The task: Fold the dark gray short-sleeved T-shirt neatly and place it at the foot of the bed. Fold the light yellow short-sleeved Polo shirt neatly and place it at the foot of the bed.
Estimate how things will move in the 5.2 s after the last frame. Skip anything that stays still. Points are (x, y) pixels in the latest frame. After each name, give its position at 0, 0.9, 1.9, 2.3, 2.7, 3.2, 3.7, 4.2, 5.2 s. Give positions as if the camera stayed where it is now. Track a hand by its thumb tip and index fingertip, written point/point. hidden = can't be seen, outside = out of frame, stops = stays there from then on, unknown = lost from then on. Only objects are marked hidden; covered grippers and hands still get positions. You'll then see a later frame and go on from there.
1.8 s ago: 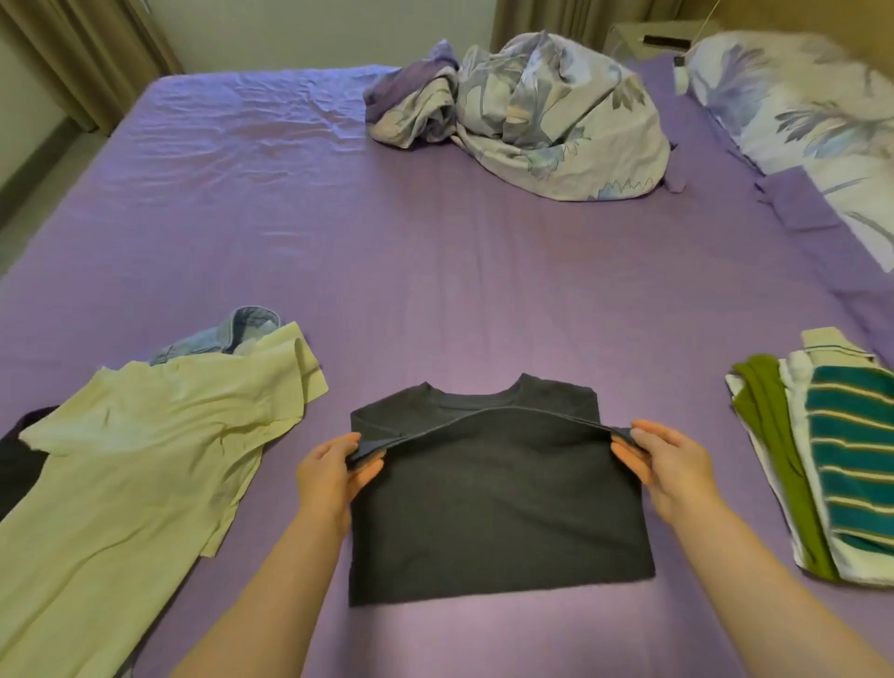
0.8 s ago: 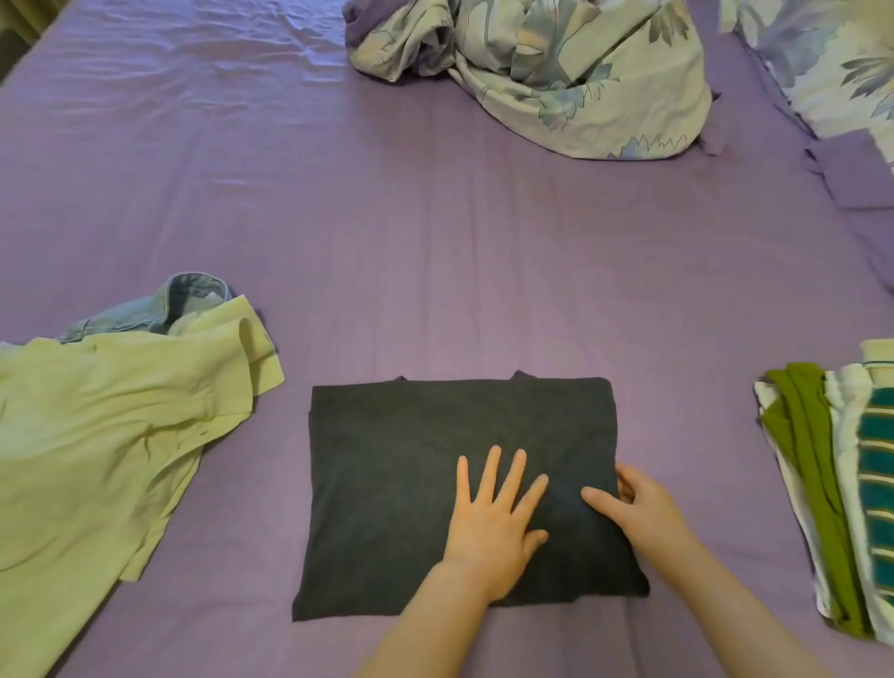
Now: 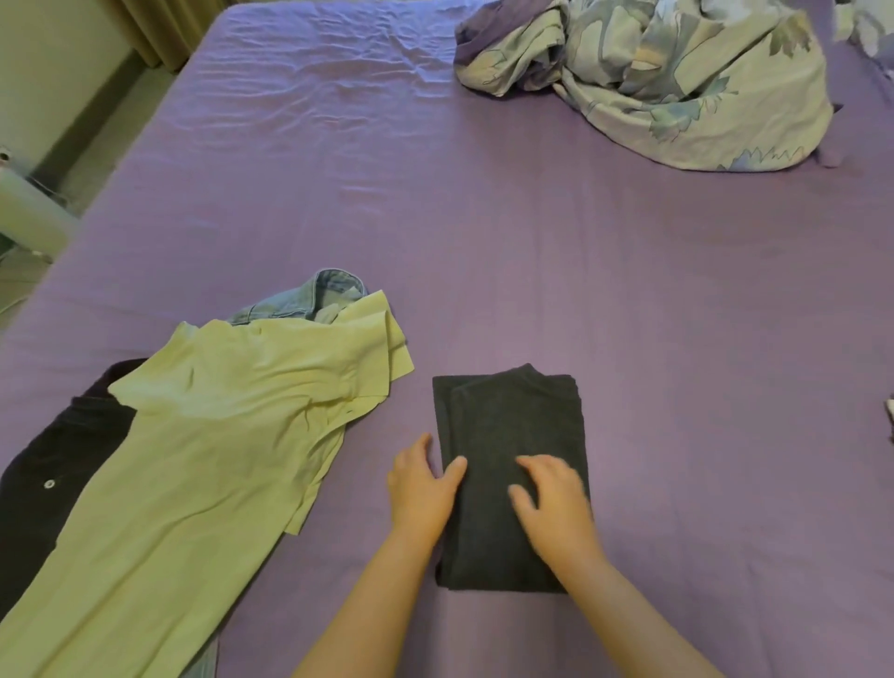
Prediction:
dark gray T-shirt: (510, 475) outside outside outside stops
light yellow polo shirt: (203, 461) (203, 461) (203, 461) (203, 461) (203, 461) (203, 461) (203, 461) (203, 461) (236, 482)
left hand: (459, 454)/(431, 434) (864, 490)/(826, 472) outside outside outside unknown
right hand: (511, 483)/(520, 447) outside outside outside outside unknown

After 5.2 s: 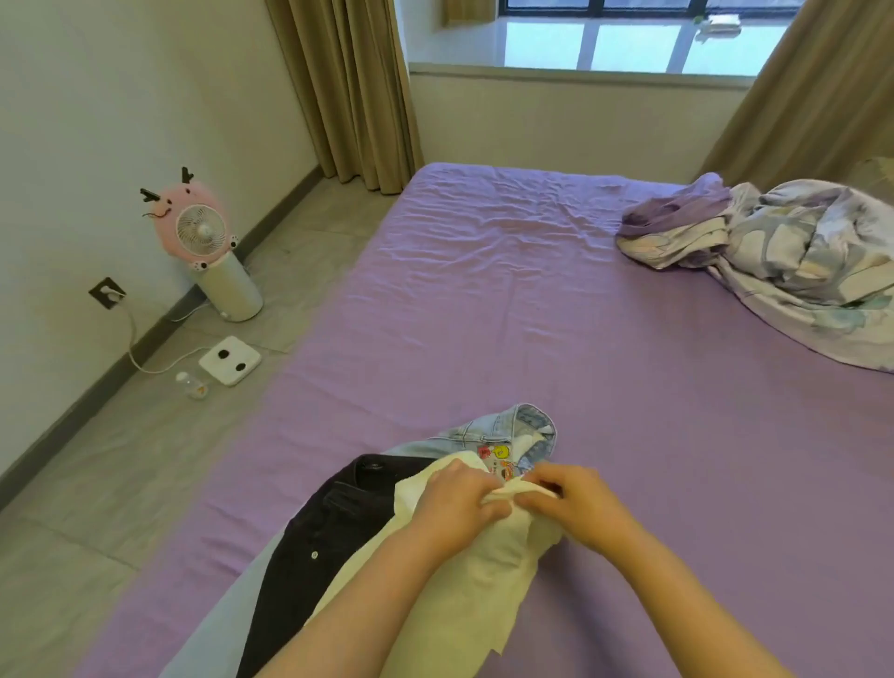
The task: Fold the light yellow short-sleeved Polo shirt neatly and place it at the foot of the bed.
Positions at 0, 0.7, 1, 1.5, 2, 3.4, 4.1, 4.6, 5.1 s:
light yellow polo shirt: (468, 594) outside hidden hidden hidden hidden outside outside outside

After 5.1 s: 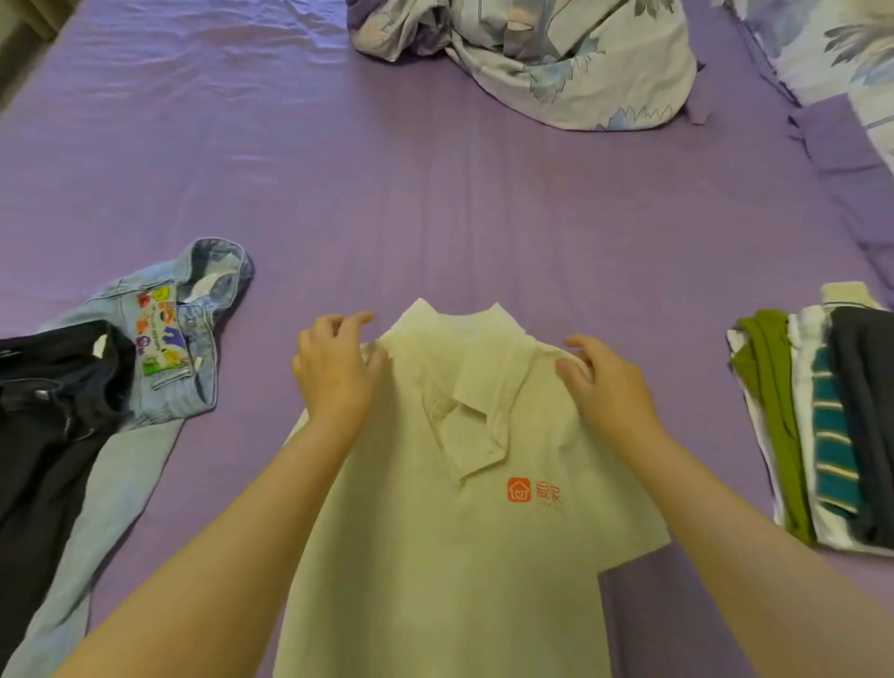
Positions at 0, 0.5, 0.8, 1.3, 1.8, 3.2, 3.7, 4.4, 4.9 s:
light yellow polo shirt: (461, 531) (493, 524) (495, 516) (461, 512) (454, 534) (464, 529) (467, 538) stops
left hand: (375, 343)/(366, 322) (479, 389)/(453, 365) (454, 360)/(454, 363) (427, 333)/(432, 325) (440, 436)/(457, 434) (459, 434)/(463, 437) (455, 433)/(458, 433) (465, 429)/(458, 436) (455, 438)/(453, 429)
right hand: (561, 356)/(564, 345) (606, 444)/(606, 430) (652, 409)/(642, 397) (488, 420)/(490, 401) (454, 419)/(470, 429) (467, 438)/(465, 431) stops

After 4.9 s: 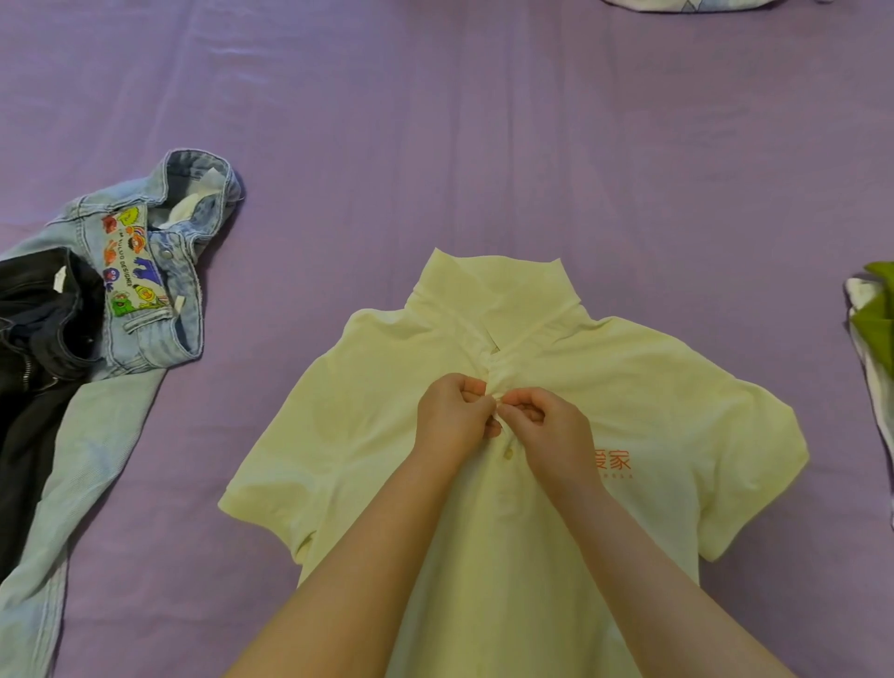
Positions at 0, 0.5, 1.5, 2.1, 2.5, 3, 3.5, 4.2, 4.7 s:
light yellow polo shirt: (503, 531) (503, 531) (506, 492) (505, 501) (502, 499) (504, 493) (508, 478) (503, 507) (514, 529)
left hand: (486, 404)/(484, 394) (492, 398)/(485, 365) (429, 283)/(411, 260) (401, 283)/(415, 300) (425, 310)/(409, 313) (431, 291)/(418, 285) (434, 270)/(421, 296) (465, 375)/(478, 347) (497, 421)/(510, 356)
right hand: (501, 404)/(499, 400) (501, 395)/(495, 399) (573, 292)/(589, 273) (601, 300)/(592, 309) (599, 334)/(601, 313) (578, 305)/(584, 309) (591, 284)/(579, 274) (533, 338)/(509, 308) (625, 403)/(618, 355)

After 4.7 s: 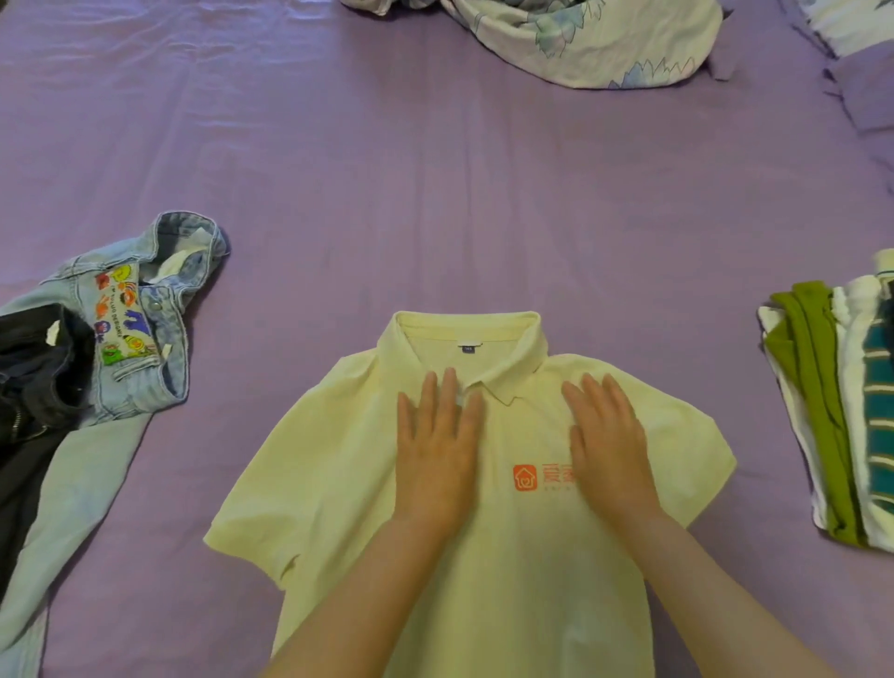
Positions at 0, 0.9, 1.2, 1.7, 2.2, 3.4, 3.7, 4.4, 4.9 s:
light yellow polo shirt: (482, 545) (419, 550) (422, 553) (458, 570) (504, 546) (519, 530) (522, 540) (518, 556) (487, 543)
left hand: (463, 445)/(472, 386) (606, 483)/(596, 429) (584, 508)/(576, 454) (332, 500)/(343, 461) (282, 464)/(263, 461) (234, 464)/(246, 435) (212, 503)/(218, 426) (253, 658)/outside outside
right hand: (576, 423)/(567, 380) (690, 460)/(732, 425) (721, 489)/(732, 433) (426, 487)/(410, 455) (315, 393)/(317, 389) (286, 498)/(300, 435) (270, 506)/(286, 443) outside/(356, 637) outside

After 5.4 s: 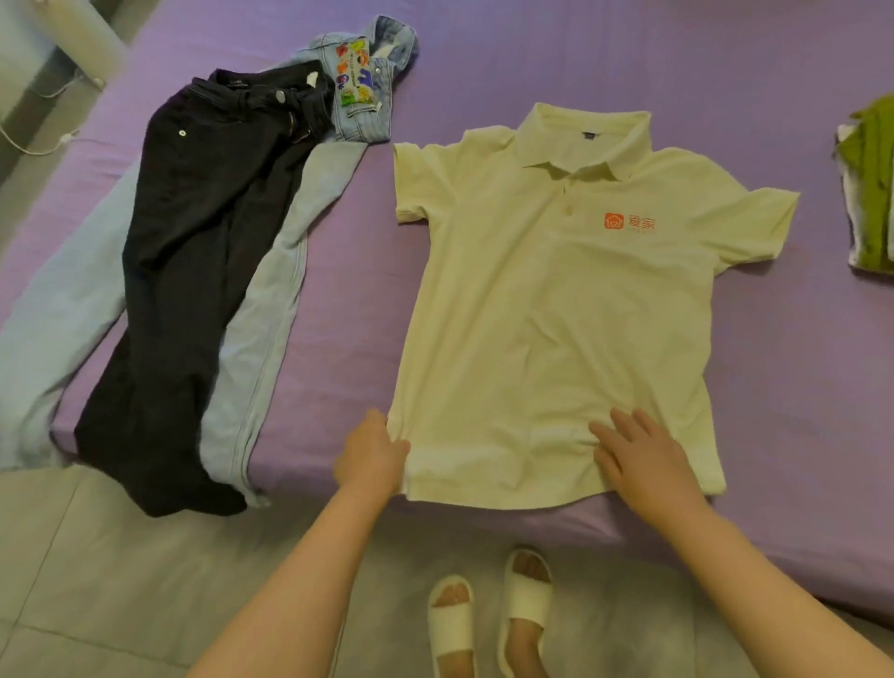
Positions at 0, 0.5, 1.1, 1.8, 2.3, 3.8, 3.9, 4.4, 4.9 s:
light yellow polo shirt: (559, 315) (540, 322) (542, 321) (536, 330) (536, 330) (530, 270) (522, 267) (534, 287) (551, 314)
left hand: (393, 437)/(382, 432) (555, 485)/(566, 462) (558, 483)/(551, 491) (594, 434)/(583, 412) (625, 312)/(636, 302) (705, 147)/(709, 143) (709, 147)/(708, 147) (684, 148)/(704, 181) (564, 196)/(564, 207)
right hand: (597, 444)/(592, 417) (686, 466)/(705, 423) (739, 505)/(750, 529) (726, 464)/(742, 438) (712, 323)/(721, 316) (793, 211)/(800, 227) (791, 214)/(800, 231) (723, 184)/(742, 154) (639, 215)/(639, 187)

